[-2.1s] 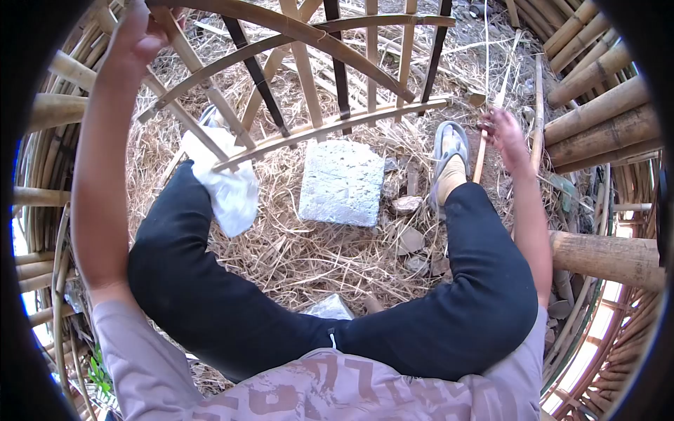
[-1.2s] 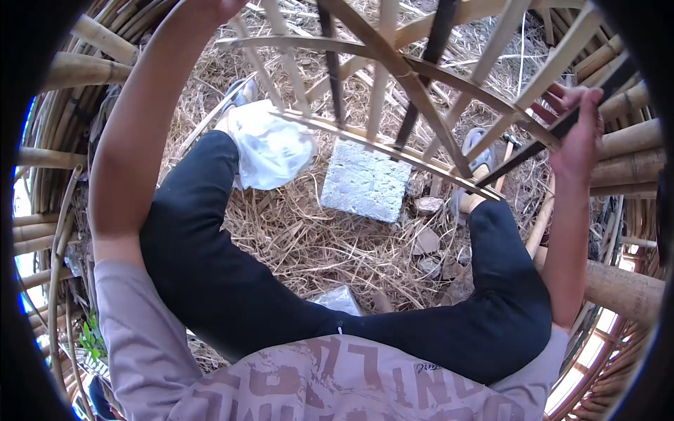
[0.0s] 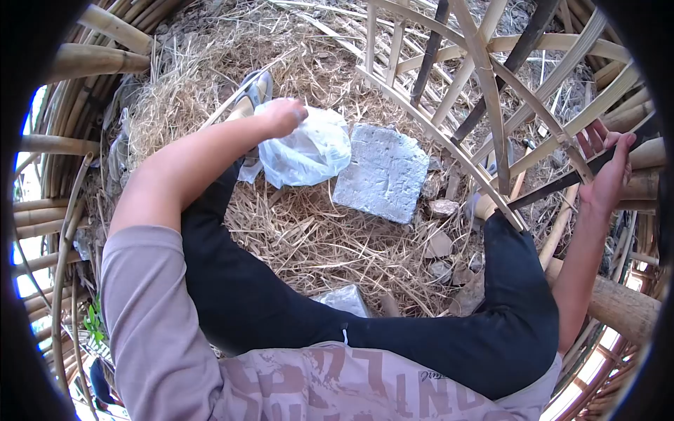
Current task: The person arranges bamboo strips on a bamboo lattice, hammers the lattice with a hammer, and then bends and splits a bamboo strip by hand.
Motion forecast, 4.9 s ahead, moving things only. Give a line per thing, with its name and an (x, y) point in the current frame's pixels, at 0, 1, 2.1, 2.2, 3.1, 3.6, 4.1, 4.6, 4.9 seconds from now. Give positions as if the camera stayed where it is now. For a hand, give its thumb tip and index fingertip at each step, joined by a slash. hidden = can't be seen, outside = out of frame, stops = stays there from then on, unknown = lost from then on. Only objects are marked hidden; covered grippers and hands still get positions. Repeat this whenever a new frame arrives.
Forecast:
bamboo lattice panel: (487, 65) (493, 60) (507, 74) (512, 80) (481, 63) stops
white plastic bag: (305, 147) (295, 58) (323, 76) stops
small clear plastic bag of nails: (250, 168) (250, 168) (250, 168) (250, 168) (250, 168) (250, 168) (282, 136) (275, 146) (281, 121)
left hand: (291, 125)/(295, 122) (272, 42)/(263, 41) (295, 178)/(298, 173) (298, 182)/(301, 169) (285, 149)/(285, 138) (271, 100)/(266, 91) (285, 124)/(281, 115) (278, 127)/(278, 117) (282, 96)/(281, 88)
right hand: (627, 135)/(608, 141) (625, 133)/(606, 136) (619, 119)/(603, 130) (616, 121)/(602, 133) (612, 113)/(595, 121) stops

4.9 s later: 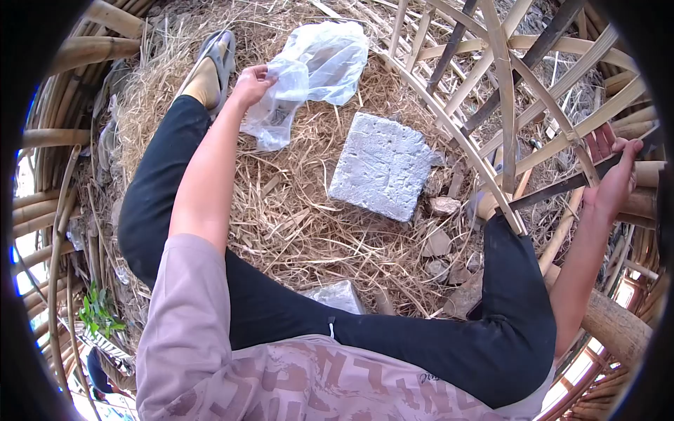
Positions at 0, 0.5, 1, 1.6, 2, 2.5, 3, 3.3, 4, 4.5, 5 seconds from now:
bamboo lattice panel: (503, 61) (509, 64) (509, 66) (506, 61) (506, 54) (573, 56) (415, 147) (383, 149) (379, 157) stops
white plastic bag: (329, 60) (329, 60) (326, 60) (305, 67) (300, 72) stops
small clear plastic bag of nails: (276, 107) (281, 101) (284, 115) (263, 124) (247, 136) stops
left hand: (277, 80)/(276, 71) (285, 59)/(281, 53) (293, 77)/(283, 69) (267, 84)/(255, 69) (283, 123)/(286, 88) (326, 339)/(329, 316) (302, 201)/(303, 192) (304, 191)/(281, 187) (305, 192)/(279, 188) (307, 192)/(284, 182) (302, 194)/(269, 187)

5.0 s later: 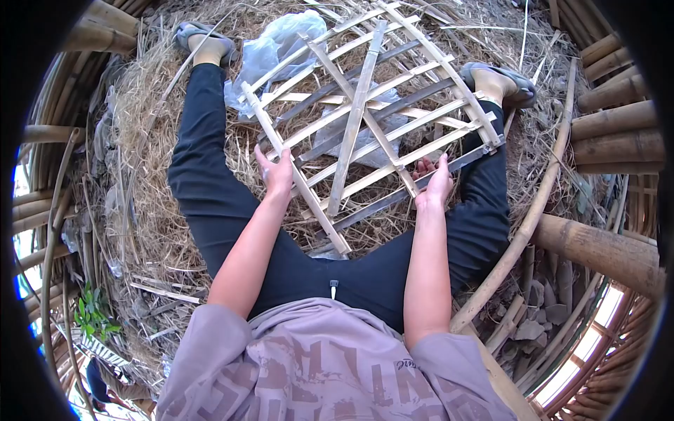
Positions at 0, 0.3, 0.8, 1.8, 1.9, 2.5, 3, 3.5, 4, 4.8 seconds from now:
left hand: (287, 148)/(256, 147) (283, 145)/(254, 146) (242, 135)/(240, 140) (261, 139)/(266, 138) (264, 141)/(270, 140) (320, 156)/(316, 146) (312, 154)/(305, 138) (281, 147)/(261, 153) (290, 150)/(292, 156) (291, 153)/(292, 158)
right hand: (446, 154)/(436, 160) (450, 154)/(446, 158) (480, 163)/(485, 167) (483, 157)/(489, 157) (481, 157)/(487, 157) (474, 153)/(478, 151) (464, 149)/(464, 147) (456, 147)/(454, 145) (455, 145)/(452, 143) (446, 145)/(444, 142)

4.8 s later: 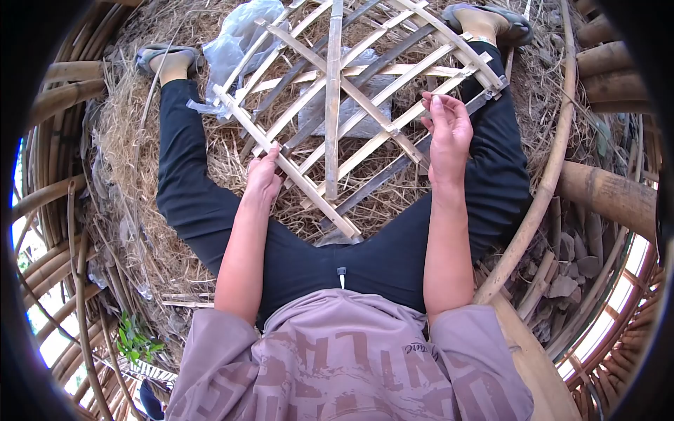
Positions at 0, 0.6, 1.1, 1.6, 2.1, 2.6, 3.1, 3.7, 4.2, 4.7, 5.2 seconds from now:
left hand: (276, 143)/(280, 148) (274, 142)/(279, 145) (274, 142)/(280, 145) (274, 142)/(279, 145) (273, 143)/(278, 146) (258, 147)/(277, 151) (266, 145)/(282, 146) (242, 149)/(264, 140) (254, 140)/(277, 144) (255, 140)/(279, 146) (256, 141)/(281, 147)
right hand: (437, 100)/(435, 97) (421, 101)/(419, 99) (384, 123)/(390, 120) (377, 130)/(388, 120) (376, 127)/(385, 118) (378, 122)/(385, 115) (387, 116)/(392, 113) (419, 108)/(417, 109) (381, 122)/(389, 116) (374, 124)/(383, 114) (374, 123)/(384, 114)

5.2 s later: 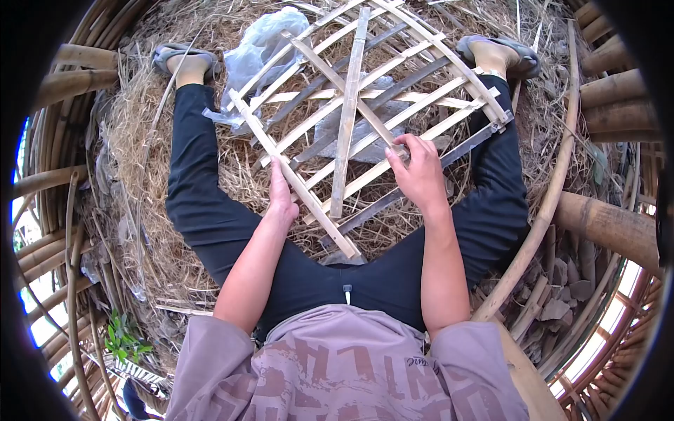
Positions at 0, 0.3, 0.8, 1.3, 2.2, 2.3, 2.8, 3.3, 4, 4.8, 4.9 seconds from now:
bamboo lattice panel: (351, 98) (351, 97) (351, 99) (350, 99) (352, 99) (354, 100) (368, 109) (361, 112) stops
right hand: (392, 152)/(400, 144) (381, 152)/(379, 138) (360, 158)/(353, 153) (380, 132)/(383, 131) (447, 16)/(450, 17) (449, 13)/(452, 14) (483, 3)/(485, 3) (585, 26)/(585, 26) (572, 57)/(581, 55) (380, 78)/(385, 75) (382, 77)/(385, 74)

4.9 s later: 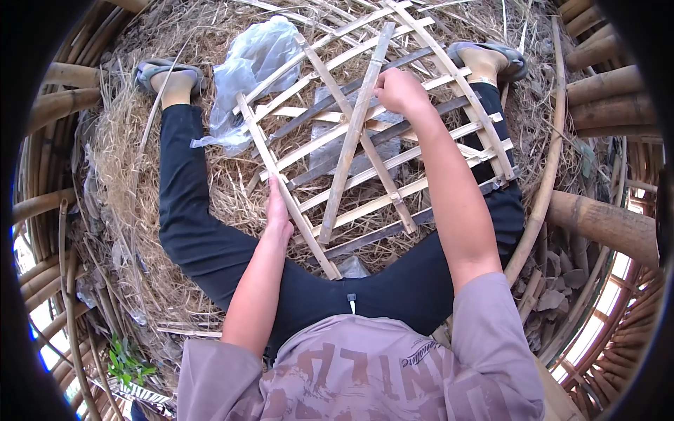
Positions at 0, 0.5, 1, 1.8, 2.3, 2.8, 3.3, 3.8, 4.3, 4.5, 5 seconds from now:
right hand: (377, 93)/(379, 89) (419, 52)/(417, 51) (556, 46)/(576, 39) (397, 77)/(403, 73) (376, 83)/(373, 69) (352, 89)/(356, 82) (357, 103)/(355, 93) (354, 102)/(355, 94) (357, 104)/(361, 98) (357, 95)/(362, 90) (410, 75)/(412, 65)

